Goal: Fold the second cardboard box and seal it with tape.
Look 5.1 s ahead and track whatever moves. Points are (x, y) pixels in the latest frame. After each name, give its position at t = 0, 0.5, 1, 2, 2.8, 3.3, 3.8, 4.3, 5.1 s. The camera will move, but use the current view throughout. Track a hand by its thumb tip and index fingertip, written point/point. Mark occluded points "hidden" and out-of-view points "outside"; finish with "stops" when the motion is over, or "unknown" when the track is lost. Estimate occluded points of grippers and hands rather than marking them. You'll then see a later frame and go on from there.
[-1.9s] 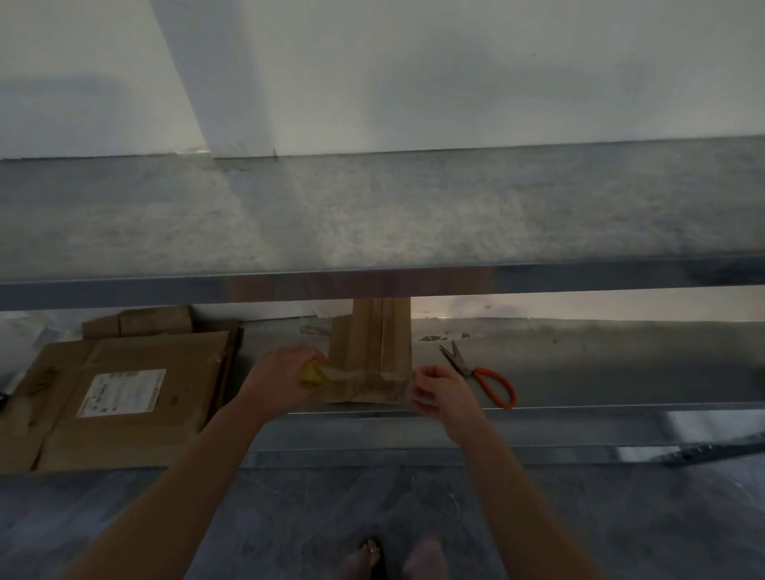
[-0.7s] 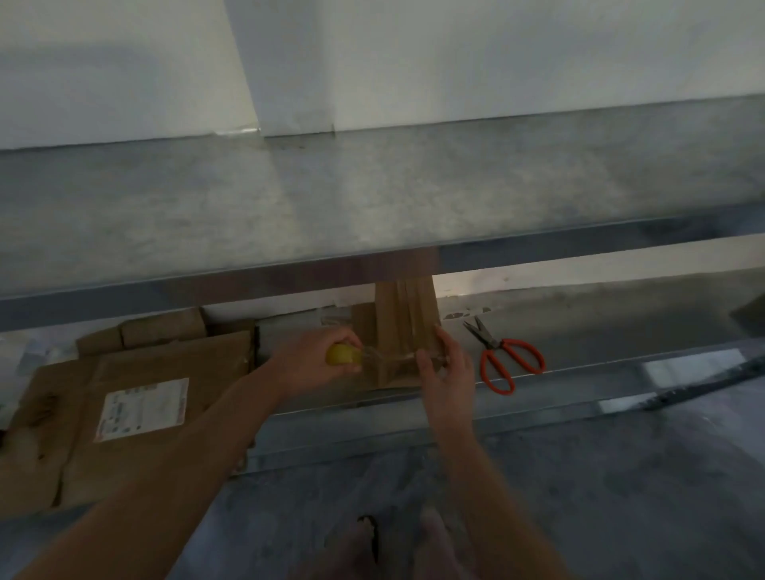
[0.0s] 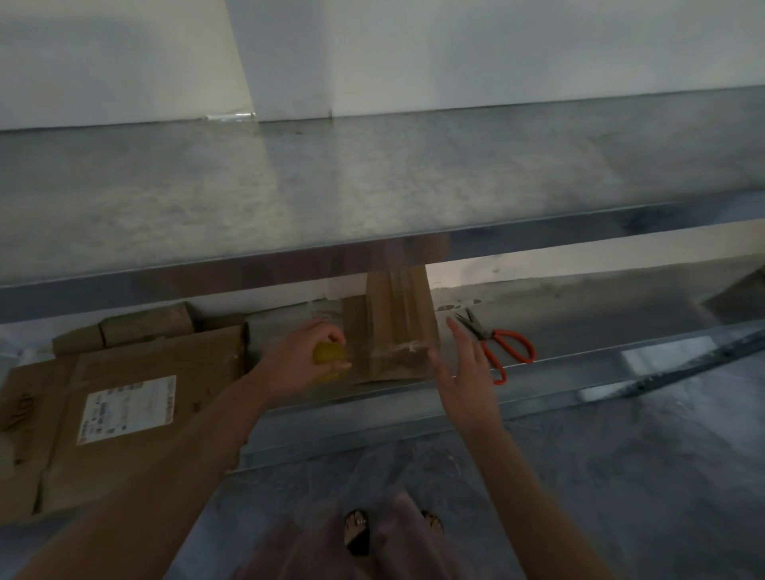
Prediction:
yellow tape roll: (329, 359) (335, 368) (326, 368) (321, 353) (306, 367) (320, 379) (321, 381) (308, 375) (317, 382)
red-handled scissors: (493, 343) (490, 340) (509, 370) (363, 412) (371, 402) (393, 426) (382, 411) (383, 413) (473, 339)
left hand: (353, 367)/(342, 347) (356, 380)/(344, 354) (349, 375)/(339, 349) (339, 367)/(334, 348) (324, 371)/(312, 355) (338, 383)/(325, 364) (339, 384)/(327, 367) (328, 379)/(315, 363) (339, 391)/(321, 367)
right hand: (433, 352)/(448, 320) (495, 351)/(516, 339) (518, 390)/(524, 365) (359, 424)/(353, 422) (363, 402)/(381, 393) (380, 417)/(390, 420) (364, 404)/(368, 414) (372, 414)/(386, 405) (484, 353)/(489, 336)

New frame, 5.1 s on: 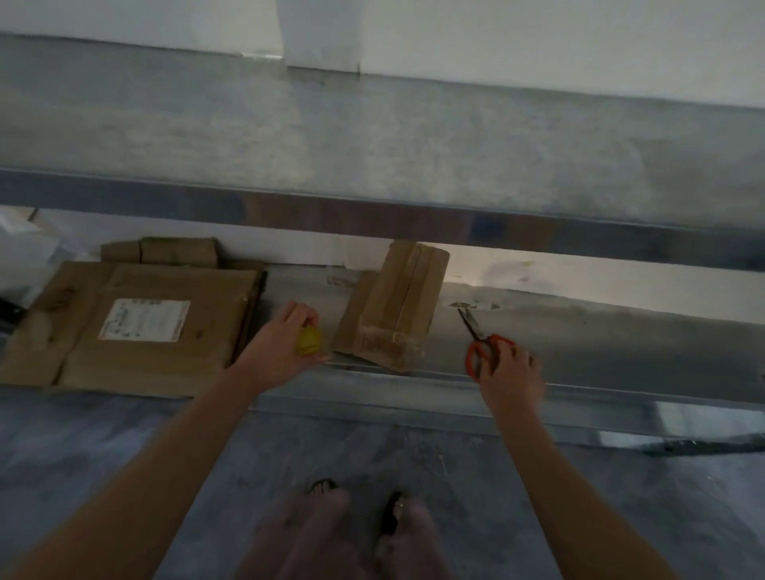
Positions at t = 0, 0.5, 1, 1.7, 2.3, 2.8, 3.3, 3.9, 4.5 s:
yellow tape roll: (310, 341) (297, 342) (269, 333) (279, 325) stops
left hand: (327, 355)/(316, 328) (297, 356)/(307, 334) (280, 373)/(296, 337) (286, 355)/(304, 322) (334, 361)/(338, 312) (371, 351)/(358, 305) (388, 334)/(383, 305) (414, 336)/(386, 308) (394, 340)/(388, 304)
right hand: (487, 360)/(498, 344) (369, 413)/(376, 376) (293, 349)/(304, 350) (309, 354)/(317, 360) (348, 367)/(373, 330) (396, 355)/(419, 311) (430, 342)/(431, 308) (432, 337)/(430, 306) (434, 343)/(430, 310)

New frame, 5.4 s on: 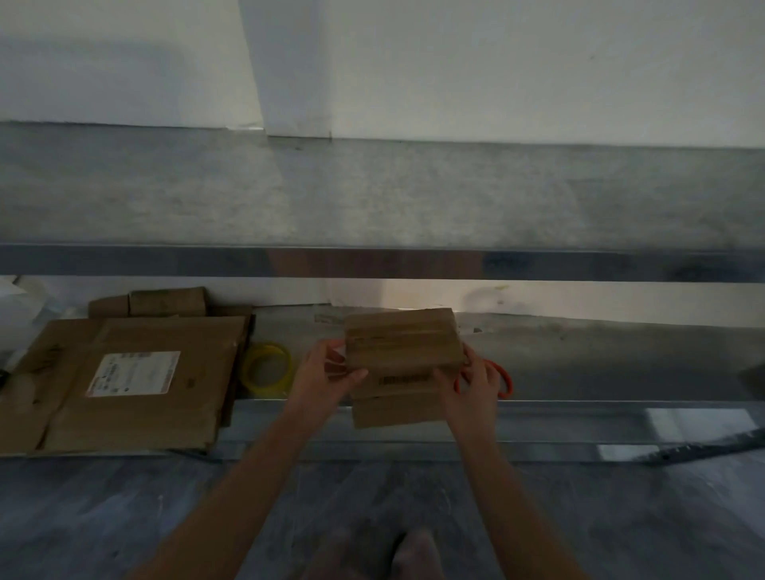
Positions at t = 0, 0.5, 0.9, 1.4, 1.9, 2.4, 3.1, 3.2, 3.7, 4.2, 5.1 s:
small brown cardboard box: (404, 356) (403, 357) (390, 342) (399, 333) stops
yellow tape roll: (267, 370) (267, 370) (267, 370) (267, 370) (266, 368) (270, 368) (285, 381) (305, 390) (351, 400) (336, 386) (342, 386)
left hand: (366, 372)/(348, 343) (367, 390)/(359, 320) (375, 389)/(371, 355) (373, 384)/(362, 336) (253, 404)/(256, 387) (259, 386)/(262, 388) (277, 387)/(290, 369) (304, 396)/(308, 375) (373, 405)/(363, 377) (357, 385)/(356, 357) (359, 396)/(351, 373)
right hand: (429, 367)/(459, 341) (366, 397)/(411, 361) (402, 390)/(413, 350) (406, 388)/(416, 349) (293, 405)/(305, 384) (298, 392)/(303, 378) (327, 389)/(331, 374) (349, 395)/(347, 391) (419, 379)/(416, 377) (436, 365)/(434, 363) (440, 363)/(446, 354)

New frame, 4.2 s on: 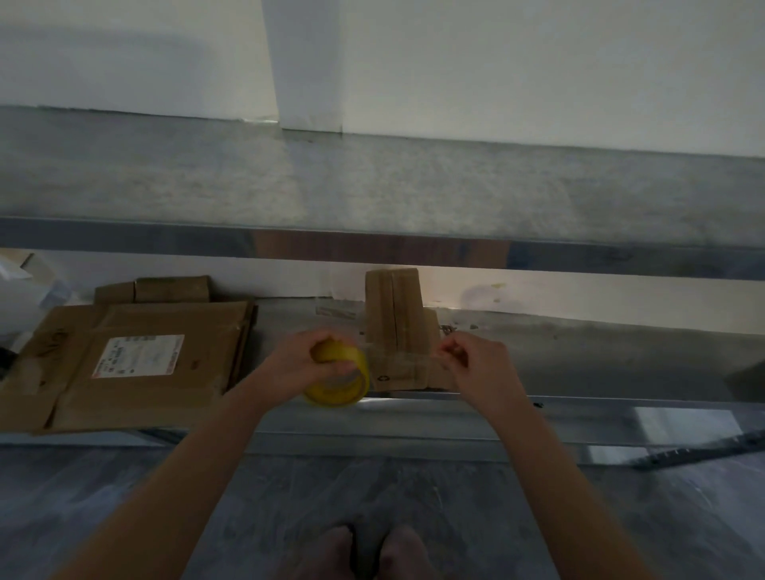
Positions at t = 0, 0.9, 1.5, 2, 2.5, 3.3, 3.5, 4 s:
yellow tape roll: (336, 373) (341, 371) (359, 372) (337, 358) (336, 355) (328, 353) (323, 352) (313, 355)
red-handled scissors: (449, 332) (449, 332) (449, 332) (449, 332) (449, 332) (466, 359) (483, 366) (351, 440)
left hand: (356, 370)/(356, 344) (357, 383)/(350, 363) (374, 387)/(375, 326) (354, 365)/(360, 336) (350, 369)/(351, 344) (338, 361)/(341, 345) (335, 362)/(337, 344) (327, 361)/(334, 344)
right hand: (432, 355)/(431, 353) (436, 355)/(442, 346) (434, 381)/(433, 360) (415, 339)/(428, 334) (420, 346)/(434, 340) (471, 358)/(486, 363) (483, 373)/(492, 375) (337, 440)/(347, 449)

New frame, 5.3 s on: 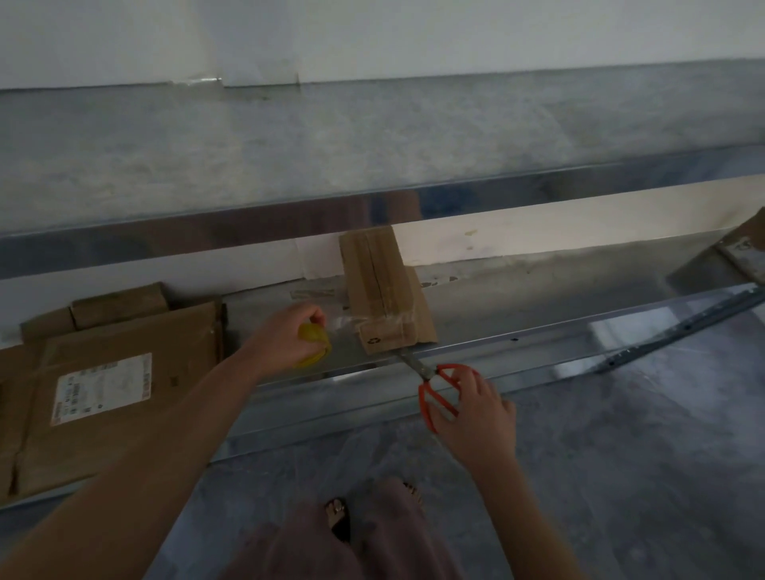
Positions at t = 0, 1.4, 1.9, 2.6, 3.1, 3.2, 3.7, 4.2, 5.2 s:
yellow tape roll: (312, 342) (310, 343) (309, 345) (274, 331) (275, 345) (272, 353) (267, 368) (246, 336) (259, 358)
red-handled scissors: (435, 383) (472, 322) stops
left hand: (322, 344)/(327, 328) (323, 346)/(325, 327) (320, 349)/(322, 328) (284, 337)/(288, 323) (289, 351)/(288, 335) (283, 362)/(282, 343) (282, 372)/(281, 346) (273, 358)/(275, 323) (332, 358)/(328, 323)
right hand: (428, 398)/(449, 377) (367, 356)/(373, 315) (345, 325)/(355, 310) (367, 322)/(369, 303) (306, 366)/(315, 332) (288, 370)/(317, 332) (293, 362)/(295, 361) (302, 363)/(301, 368) (382, 372)/(384, 338)

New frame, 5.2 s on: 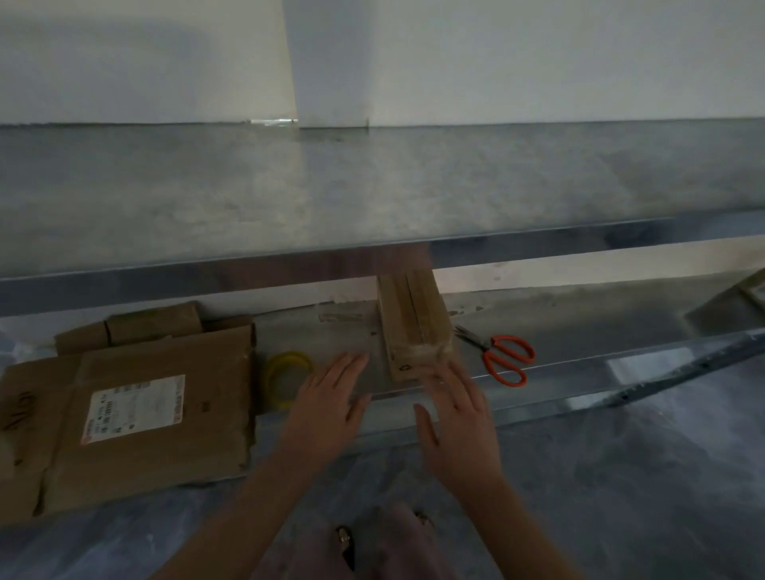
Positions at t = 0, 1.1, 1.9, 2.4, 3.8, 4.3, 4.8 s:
small brown cardboard box: (415, 323) (431, 319) (434, 324) (416, 333) (423, 327) (415, 330) (406, 326)
left hand: (372, 388)/(365, 351) (417, 347)/(400, 325) (435, 362)/(417, 328) (401, 383)/(385, 343) (421, 375)/(402, 341) (398, 402)/(386, 375) (360, 393)/(345, 369)
right hand: (421, 404)/(423, 369) (446, 346)/(456, 331) (461, 348)/(460, 326) (440, 363)/(445, 370) (449, 368)/(479, 324) (427, 393)/(460, 354) (397, 385)/(455, 360)

